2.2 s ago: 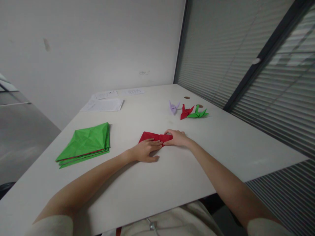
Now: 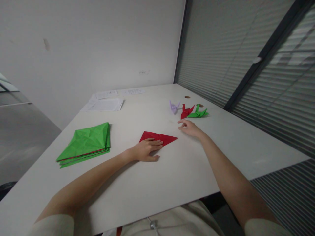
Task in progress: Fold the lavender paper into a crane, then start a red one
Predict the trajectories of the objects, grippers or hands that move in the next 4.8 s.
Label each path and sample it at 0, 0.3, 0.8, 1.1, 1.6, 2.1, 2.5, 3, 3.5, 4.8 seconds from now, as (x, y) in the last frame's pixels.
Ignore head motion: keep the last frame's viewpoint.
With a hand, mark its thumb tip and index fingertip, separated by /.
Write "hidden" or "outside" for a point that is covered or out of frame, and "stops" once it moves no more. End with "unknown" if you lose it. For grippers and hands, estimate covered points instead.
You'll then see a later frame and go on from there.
folded red origami paper: (157, 138) (157, 138) (153, 133) (153, 134) (151, 135) (151, 135) (157, 138) stops
left hand: (158, 158)/(165, 148) (159, 157)/(165, 149) (154, 144)/(156, 143) (157, 145)/(156, 144) (154, 140)/(151, 144) (154, 140)/(150, 145) (160, 151)/(164, 150) (160, 154)/(166, 150) (155, 149)/(164, 146) (157, 149)/(165, 148)
right hand: (178, 128)/(177, 124) (169, 138)/(168, 136) (167, 142)/(163, 139) (169, 143)/(167, 142) (166, 138)/(167, 140) unknown

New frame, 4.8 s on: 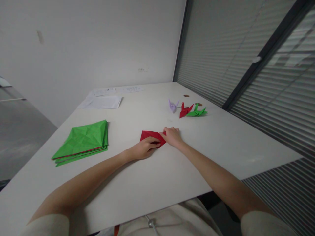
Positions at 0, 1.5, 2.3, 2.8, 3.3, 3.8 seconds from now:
right hand: (159, 132)/(164, 134) (160, 132)/(164, 134) (160, 132)/(164, 134) (160, 132)/(164, 134) (160, 131)/(164, 134) (168, 133)/(171, 133)

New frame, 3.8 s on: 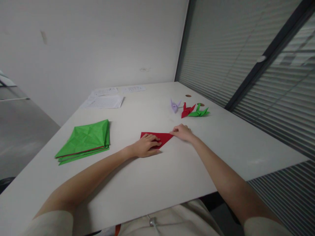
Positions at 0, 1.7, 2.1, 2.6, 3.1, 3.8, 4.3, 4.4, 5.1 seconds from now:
folded red origami paper: (157, 138) (158, 138) (155, 138) (164, 135) (166, 142) (164, 142) (168, 161) (168, 163) (169, 166)
left hand: (160, 153)/(161, 147) (160, 153)/(161, 145) (159, 147)/(160, 137) (160, 135)/(161, 137) (166, 136)/(165, 144) (158, 130)/(158, 132) (166, 146)/(166, 148) (167, 147)/(166, 149) (168, 150)/(168, 152)

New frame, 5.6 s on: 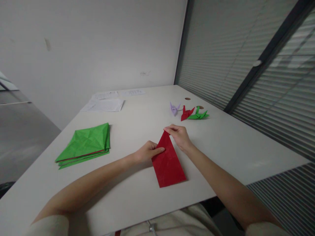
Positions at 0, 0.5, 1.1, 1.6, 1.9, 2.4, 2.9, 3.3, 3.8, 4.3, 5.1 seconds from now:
folded red origami paper: (167, 163) (164, 161) (161, 163) (156, 170) (158, 167) (165, 156) (162, 147) (158, 140) (162, 146) stops
left hand: (166, 149)/(166, 157) (163, 141)/(165, 147) (163, 141)/(163, 148) (161, 138)/(160, 146) (161, 139)/(160, 148) (156, 138)/(155, 130) (159, 154)/(158, 152) (156, 151)/(157, 149) (156, 149)/(160, 147) (158, 152)/(162, 144) (155, 152)/(157, 146)
right hand: (165, 128)/(165, 130) (165, 128)/(164, 129) (162, 130)/(164, 133) (158, 135)/(161, 139) (160, 132)/(161, 136) (160, 140)/(159, 141) (160, 142)/(157, 137) (165, 150)/(159, 148) (171, 151)/(167, 152) (170, 150)/(167, 151) (161, 141)/(161, 137)

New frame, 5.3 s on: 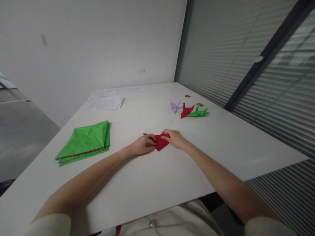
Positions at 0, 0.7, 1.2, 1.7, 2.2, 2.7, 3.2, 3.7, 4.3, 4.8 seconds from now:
left hand: (155, 148)/(156, 147) (155, 152)/(163, 152) (155, 153)/(165, 150) (153, 151)/(163, 148) (155, 151)/(164, 152) (153, 153)/(164, 150) (155, 153)/(163, 151) (154, 153)/(164, 148) (155, 153)/(163, 150) (161, 151)/(165, 147)

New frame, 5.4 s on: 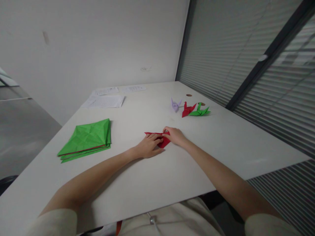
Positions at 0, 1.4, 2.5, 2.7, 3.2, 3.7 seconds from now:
folded red origami paper: (160, 139) (161, 139) (159, 135) (163, 135) (165, 142) (166, 143)
left hand: (164, 151)/(165, 141) (161, 145)/(161, 144) (159, 140)/(159, 140) (158, 135)/(159, 142) (163, 132)/(165, 134) (162, 134)/(162, 142)
right hand: (163, 135)/(163, 133) (173, 133)/(175, 133) (167, 132)/(165, 131) (167, 126)/(169, 126) (171, 118)/(172, 123) (167, 123)/(170, 130)

